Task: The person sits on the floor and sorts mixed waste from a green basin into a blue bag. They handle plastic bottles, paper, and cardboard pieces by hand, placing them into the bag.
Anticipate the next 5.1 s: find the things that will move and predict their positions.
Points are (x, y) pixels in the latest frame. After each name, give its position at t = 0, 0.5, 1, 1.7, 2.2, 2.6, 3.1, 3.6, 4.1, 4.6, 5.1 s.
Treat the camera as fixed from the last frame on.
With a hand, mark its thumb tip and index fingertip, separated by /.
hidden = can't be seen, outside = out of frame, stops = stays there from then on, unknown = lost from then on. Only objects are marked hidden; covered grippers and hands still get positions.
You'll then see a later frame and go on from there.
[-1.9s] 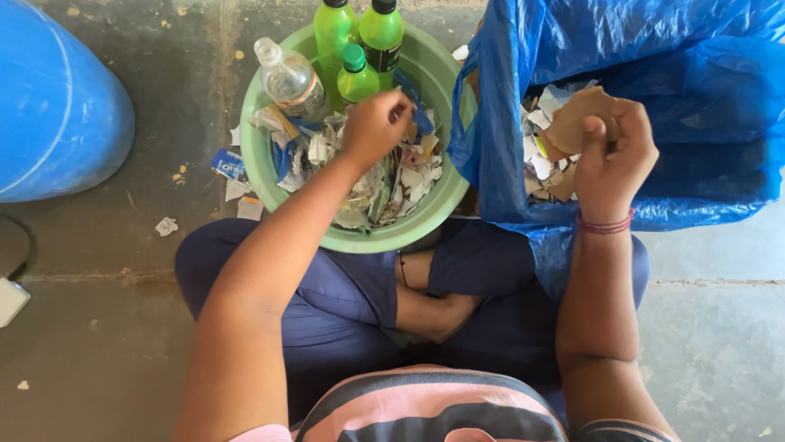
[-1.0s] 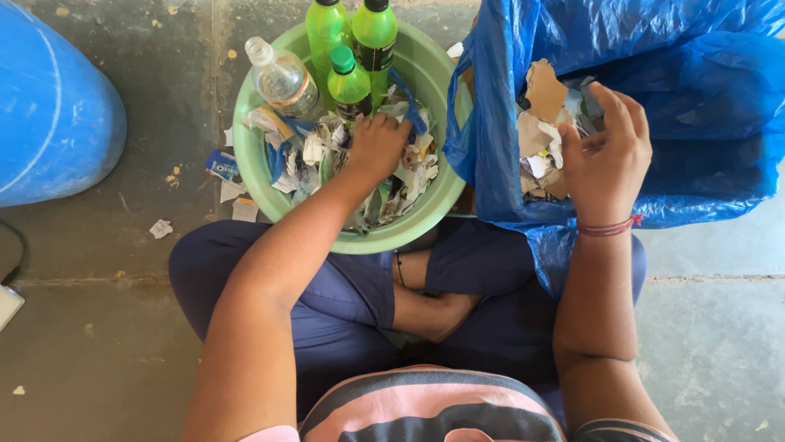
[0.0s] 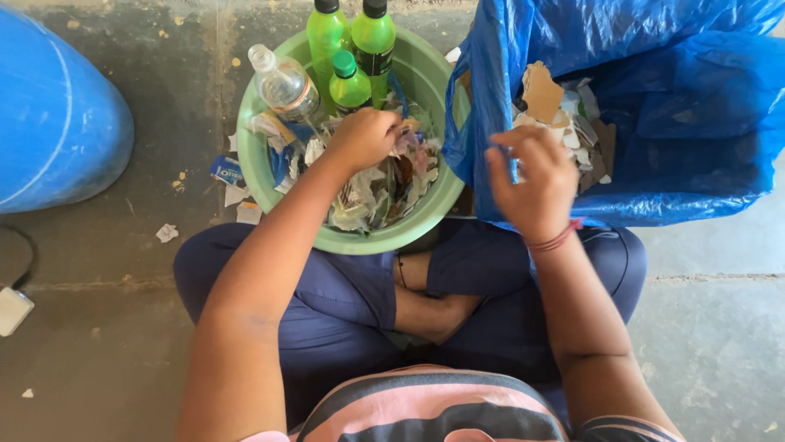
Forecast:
small tan cardboard scrap: hidden (423, 149) (444, 145) hidden hidden hidden hidden hidden hidden hidden hidden
dark brown snack wrapper: hidden hidden (406, 168) (406, 168) hidden hidden hidden (403, 157) (427, 170) (415, 154) (418, 142)
left hand: (401, 129)/(396, 131) (413, 156)/(408, 149) (388, 149)/(384, 147) (384, 155)/(393, 142) (393, 193)/(391, 185) (389, 199)/(382, 183) (394, 178)/(402, 163) (415, 141)/(413, 145) (437, 158)/(433, 165) (364, 145)/(371, 136) (409, 198)/(417, 183)
right hand: (493, 147)/(498, 137) (427, 159)/(429, 152) (452, 154)/(448, 129) (590, 122)/(596, 112) (564, 124)/(571, 114) (558, 128)/(566, 117) (551, 130)/(561, 119) (469, 167)/(472, 155) (437, 184)/(436, 177) (451, 170)/(458, 150) (451, 172)/(456, 161)

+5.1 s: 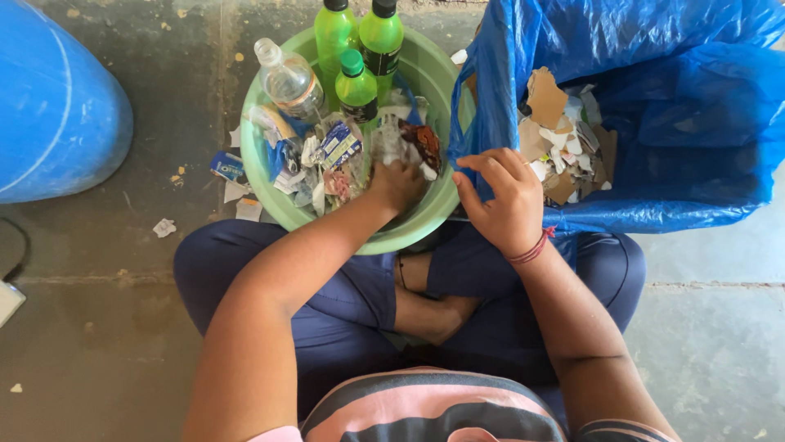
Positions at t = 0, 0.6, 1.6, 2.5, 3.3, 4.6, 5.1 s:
dark brown snack wrapper: (423, 142) (427, 116) stops
blue and white printed wrapper: (337, 145) (337, 145) (337, 145) (337, 145) (373, 152) (405, 132) (405, 132)
blue plastic scrap: (276, 156) (276, 156) (276, 156) (276, 156) (276, 156) (276, 156) (325, 155)
left hand: (411, 198)/(419, 184) (401, 181)/(416, 156) (402, 158)/(412, 134) (417, 151)/(415, 145) (362, 197)/(358, 180) (375, 151)/(387, 129) (351, 209)/(342, 177)
right hand: (458, 174)/(463, 163) (457, 175)/(463, 165) (458, 174)/(463, 166) (505, 170)/(507, 171) (540, 133)/(547, 126) (535, 136)/(544, 122) (530, 138)/(537, 123)

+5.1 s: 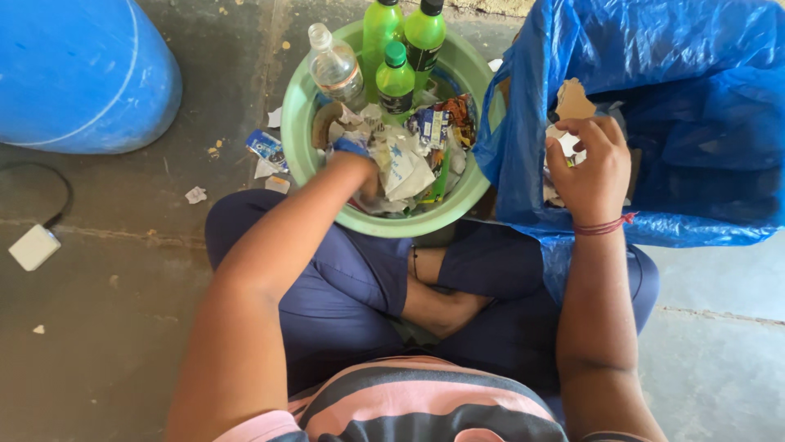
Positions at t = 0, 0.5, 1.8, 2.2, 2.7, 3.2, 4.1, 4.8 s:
white paper scrap: hidden hidden (394, 129) (412, 147) (444, 172) (635, 111) (593, 139) (593, 139)
white patterned wrapper: (404, 166) (417, 163) (445, 136) stops
blue plastic scrap: (351, 147) (338, 119) stops
left hand: (369, 202)/(364, 171) (392, 214)/(387, 172) (392, 148)/(410, 102) (413, 148)/(411, 139) (436, 175)/(433, 166) (403, 149)/(415, 142) (401, 123)/(391, 114) (382, 212)/(388, 175)
right hand: (552, 142)/(561, 128) (548, 142)/(560, 127) (546, 145)/(555, 129) (512, 165)/(519, 150) (460, 195)/(444, 181) (621, 143)/(615, 120) (584, 146)/(598, 127) (582, 147)/(593, 126)

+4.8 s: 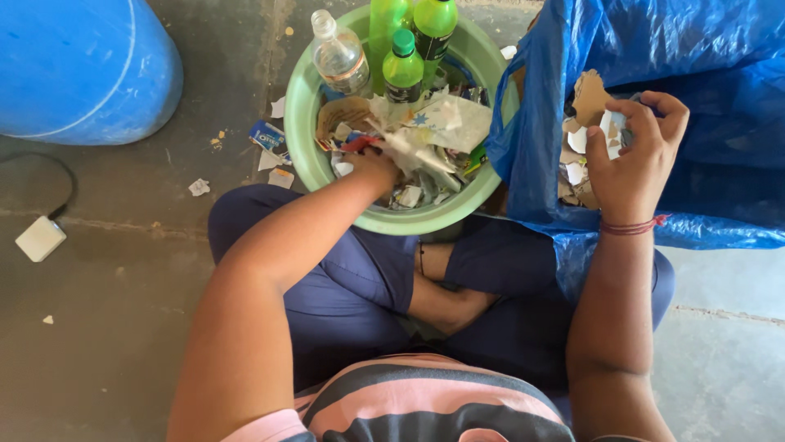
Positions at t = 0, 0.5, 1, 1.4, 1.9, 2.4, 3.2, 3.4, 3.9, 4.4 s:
small printed carton piece: hidden hidden hidden (424, 151) (435, 165) (439, 142) (426, 136) (425, 144) (437, 161) (435, 158)
left hand: (387, 202)/(393, 164) (402, 211)/(402, 203) (414, 182)/(417, 184) (430, 172)/(435, 159) (438, 195)/(444, 171) (444, 164)/(446, 151) (429, 149)/(436, 125) (421, 151)/(437, 141) (432, 160)/(443, 151) (425, 157)/(437, 151)
right hand: (596, 137)/(609, 116) (591, 139)/(603, 116) (588, 140)/(603, 117) (487, 173)/(488, 167) (449, 172)/(458, 168) (440, 180)/(455, 168) (482, 160)/(488, 157) (599, 140)/(598, 139) (591, 131)/(594, 126) (595, 125)/(603, 119)

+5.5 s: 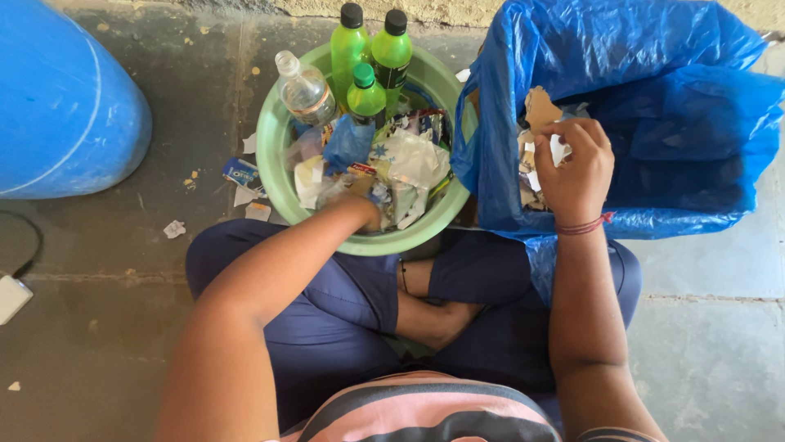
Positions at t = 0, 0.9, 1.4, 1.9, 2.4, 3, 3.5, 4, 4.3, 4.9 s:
blue plastic scrap: hidden (365, 160) (365, 153) (365, 153) (355, 137) (353, 135) (400, 186) (392, 205) (398, 206) (424, 176)
left hand: (368, 227)/(365, 218) (378, 229)/(365, 208) (391, 233)/(389, 223) (405, 168)/(403, 182) (391, 188)/(401, 162) (328, 140)/(307, 117) (376, 220)/(371, 174) (355, 163)/(365, 151) (355, 193)/(358, 184) (365, 159)/(358, 149)
right hand: (540, 136)/(545, 133) (532, 139)/(541, 134) (529, 143)/(534, 138) (526, 139)/(533, 138) (525, 144)/(531, 136) (526, 146)/(531, 139) stops

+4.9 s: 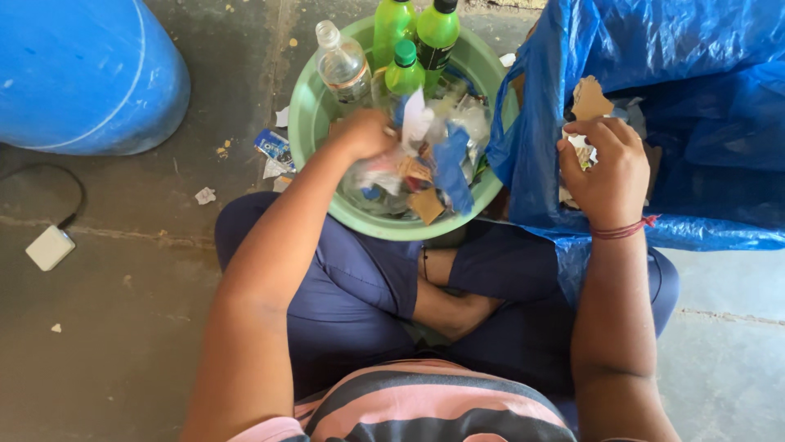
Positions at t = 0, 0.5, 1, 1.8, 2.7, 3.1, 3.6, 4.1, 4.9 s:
dark brown snack wrapper: hidden hidden hidden (458, 118) (458, 118) (458, 118) (458, 118) (440, 138) hidden
left hand: (392, 144)/(385, 134) (378, 131)/(386, 84) (389, 155)/(390, 132) (434, 166)/(442, 164) (436, 168)/(444, 166) (441, 173)/(424, 172) (430, 193)/(430, 173) (409, 174)/(404, 169) (430, 217)/(450, 186)

